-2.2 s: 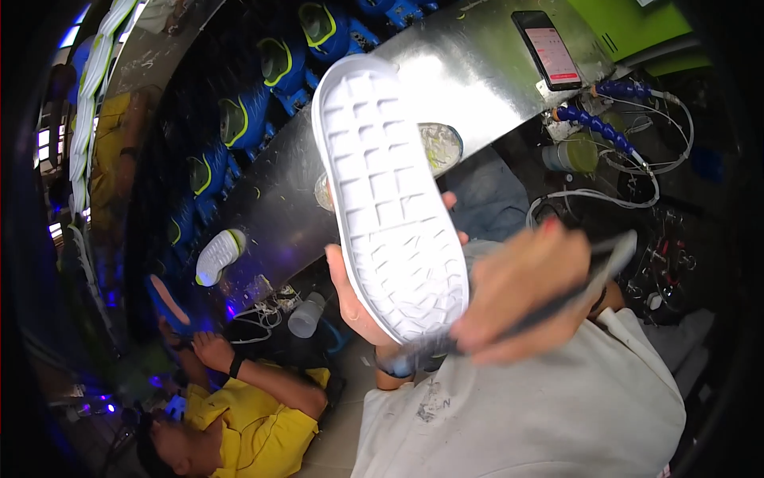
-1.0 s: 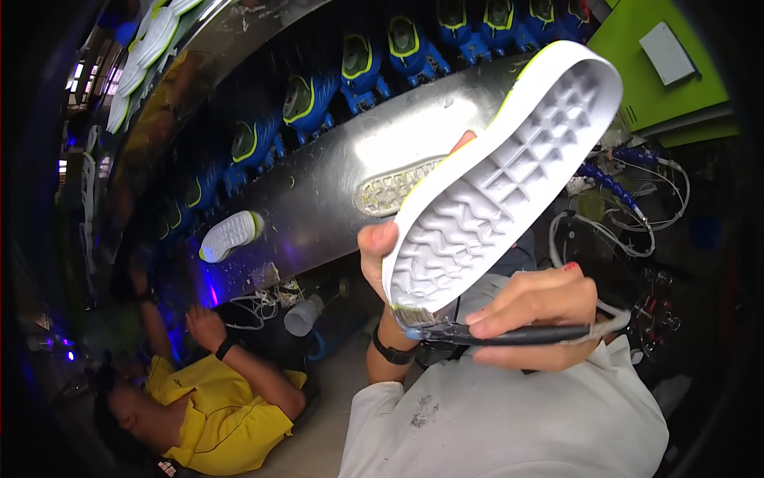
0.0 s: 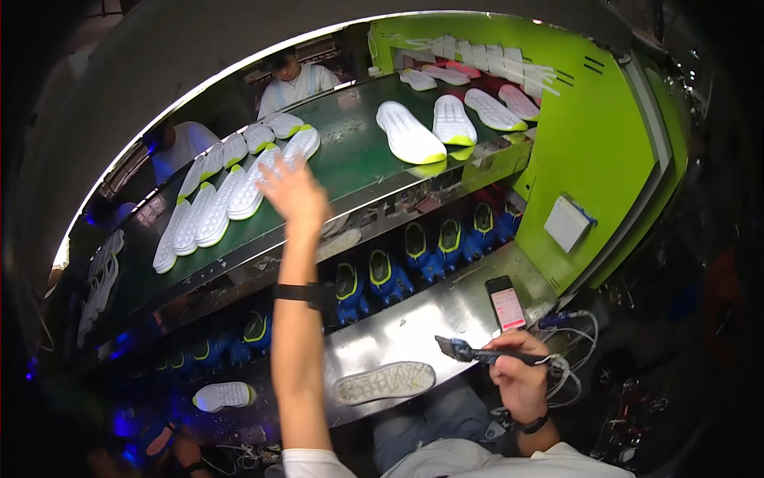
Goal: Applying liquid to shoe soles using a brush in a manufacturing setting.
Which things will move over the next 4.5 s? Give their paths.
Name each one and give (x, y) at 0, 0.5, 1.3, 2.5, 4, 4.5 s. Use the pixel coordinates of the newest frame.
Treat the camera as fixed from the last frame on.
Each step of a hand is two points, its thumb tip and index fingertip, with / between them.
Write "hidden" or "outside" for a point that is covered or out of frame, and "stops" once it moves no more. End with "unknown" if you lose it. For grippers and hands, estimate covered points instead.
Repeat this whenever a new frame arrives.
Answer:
black glue brush with feed tube: (489, 355) (473, 373) (480, 368) (418, 393) (418, 432) (346, 431)
white sole with lime trim: (298, 148) (332, 303) (400, 325) (373, 422) (334, 428) (351, 437)
left hand: (320, 176)/(295, 158) (367, 369)/(357, 333) (434, 317)/(403, 298) (393, 463)/(377, 431) (305, 433)/(341, 414) (334, 454)/(355, 431)
right hand: (502, 361)/(496, 345) (480, 384)/(480, 366) (492, 371)/(488, 360) (411, 398)/(414, 386) (426, 443)/(428, 425) (345, 435)/(338, 424)

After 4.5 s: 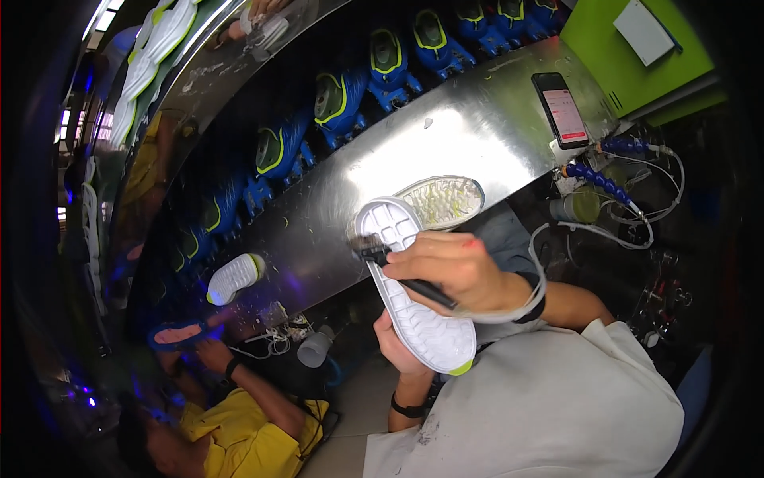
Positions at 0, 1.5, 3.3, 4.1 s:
black glue brush with feed tube: (406, 277) (455, 396) (571, 197) (584, 139)
white sole with lime trim: (414, 287) (457, 295) outside hidden
white sole with lime trim: hidden hidden outside (488, 231)
left hand: (382, 311)/(405, 271) (339, 339)/(400, 300) outside (515, 232)/(525, 217)
right hand: (405, 284)/(393, 268) (450, 399)/(443, 392) (572, 212)/(562, 193) (578, 153)/(579, 134)

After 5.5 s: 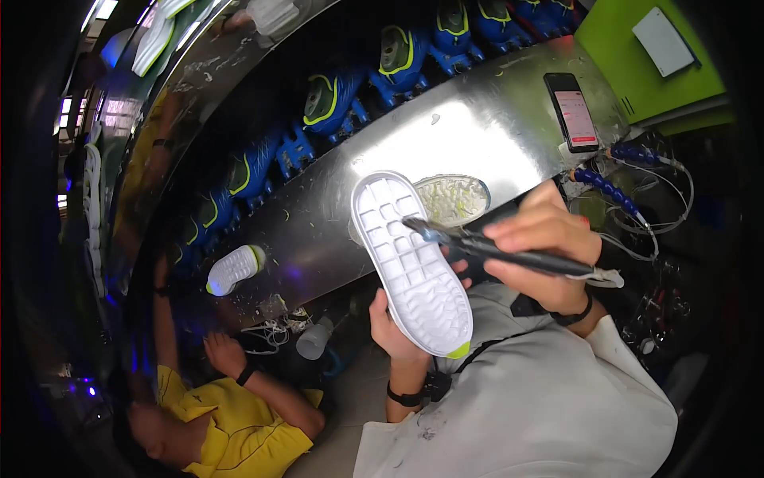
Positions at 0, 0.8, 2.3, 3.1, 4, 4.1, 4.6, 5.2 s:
black glue brush with feed tube: (495, 250) (486, 298) (468, 384) (424, 352) (606, 274) (584, 268) (569, 264) (383, 385)
white sole with lime trim: (412, 263) (456, 258) (474, 251) (408, 296) hidden hidden hidden hidden
white sole with lime trim: hidden hidden hidden hidden outside outside (419, 222) (370, 302)
left hand: (375, 291)/(415, 242) (381, 283)/(428, 235) (348, 299)/(412, 261) (358, 323)/(394, 278) outside outside (411, 265)/(403, 212) (343, 358)/(370, 322)
right hand: (491, 262)/(499, 239) (483, 311)/(486, 297) (463, 399)/(455, 383) (415, 350)/(411, 343) (607, 296)/(613, 268) (584, 293)/(595, 262) (576, 284)/(582, 258) (384, 383)/(366, 378)

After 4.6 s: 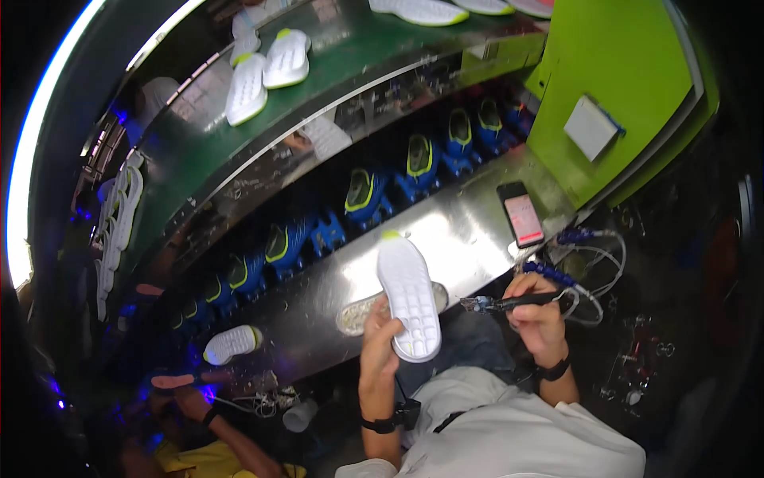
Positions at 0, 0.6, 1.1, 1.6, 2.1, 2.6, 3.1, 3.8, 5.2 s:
black glue brush with feed tube: (511, 301) (387, 392) (413, 416) (464, 383) (374, 350) (435, 392) (458, 413) (426, 420) (488, 313)
white sole with lime trim: (407, 296) (368, 356) (383, 323) (313, 361) (382, 368) (381, 340) (413, 329) (392, 332) outside
white sole with lime trim: (286, 59) hidden hidden hidden hidden hidden hidden hidden (325, 28)
left hand: (402, 325)/(395, 291) (345, 401)/(368, 376) (353, 349)/(397, 322) (302, 398)/(320, 357) (344, 404)/(371, 360) (330, 378)/(363, 330) (346, 334)/(404, 306) (331, 350)/(382, 316) (343, 53)/(321, 48)
right hand: (518, 312)/(520, 296) (387, 394)/(376, 383) (421, 422)/(411, 417) (462, 399)/(458, 383) (373, 354)/(369, 344) (426, 412)/(419, 397) (462, 419)/(451, 410) (429, 429)/(413, 418) (500, 316)/(491, 306)

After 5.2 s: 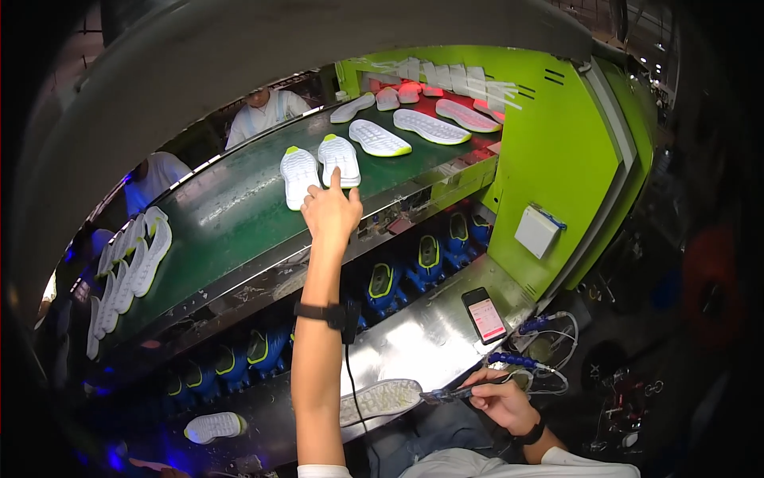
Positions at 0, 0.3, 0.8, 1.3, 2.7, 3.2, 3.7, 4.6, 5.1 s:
black glue brush with feed tube: (466, 390) (479, 399) (455, 393) (393, 444) (367, 464) (399, 477) (435, 453) (377, 464) (423, 412)
white sole with lime trim: (339, 161) (338, 228) (391, 427) (359, 448) (365, 458) (381, 429) (394, 428) (349, 407) (385, 361)
left hand: (352, 185)/(334, 177) (320, 247)/(303, 254) (412, 457)/(402, 428) (346, 471)/(370, 452) (336, 474)/(358, 451) (335, 440)/(381, 414) (311, 439)/(369, 416) (307, 431)/(339, 404) (344, 395)/(371, 351)
right hand: (476, 390)/(468, 384) (489, 401)/(487, 388) (455, 401)/(459, 386) (381, 460)/(372, 448) (368, 471)/(361, 464) outside (434, 468)/(427, 461) (374, 468)/(368, 462) (412, 424)/(415, 412)

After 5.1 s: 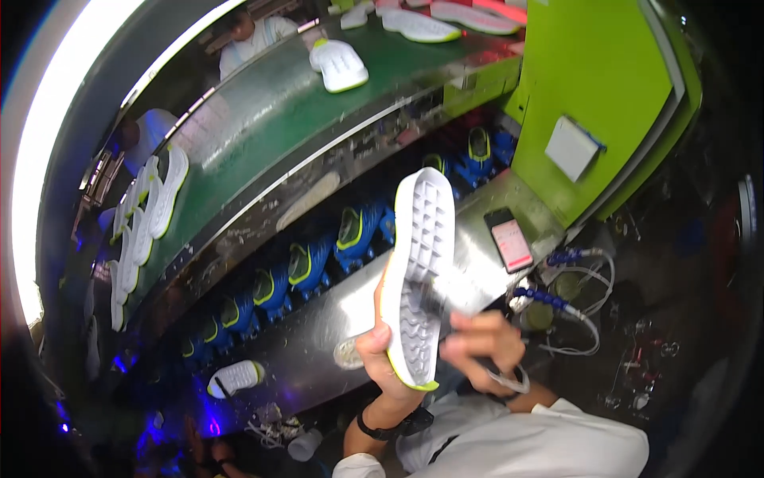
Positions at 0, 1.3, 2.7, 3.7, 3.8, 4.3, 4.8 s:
black glue brush with feed tube: (460, 341) (364, 368) (409, 395) (442, 420) (423, 445) (461, 408) (391, 464)
white sole with lime trim: (339, 65) (372, 403) (381, 407) (381, 366) (386, 362) (403, 380) (409, 373)
left hand: (369, 322)/(400, 265) (358, 434)/(387, 414) (339, 418)/(364, 384) (329, 371)/(375, 340) (333, 361)/(380, 333) (332, 371)/(390, 354) (315, 387)/(358, 370)
right hand: (446, 354)/(452, 341) (367, 377)/(358, 362) (407, 402)/(401, 386) (419, 433)/(413, 422) (422, 450)/(415, 442) (461, 420)/(450, 411) outside/(389, 468)

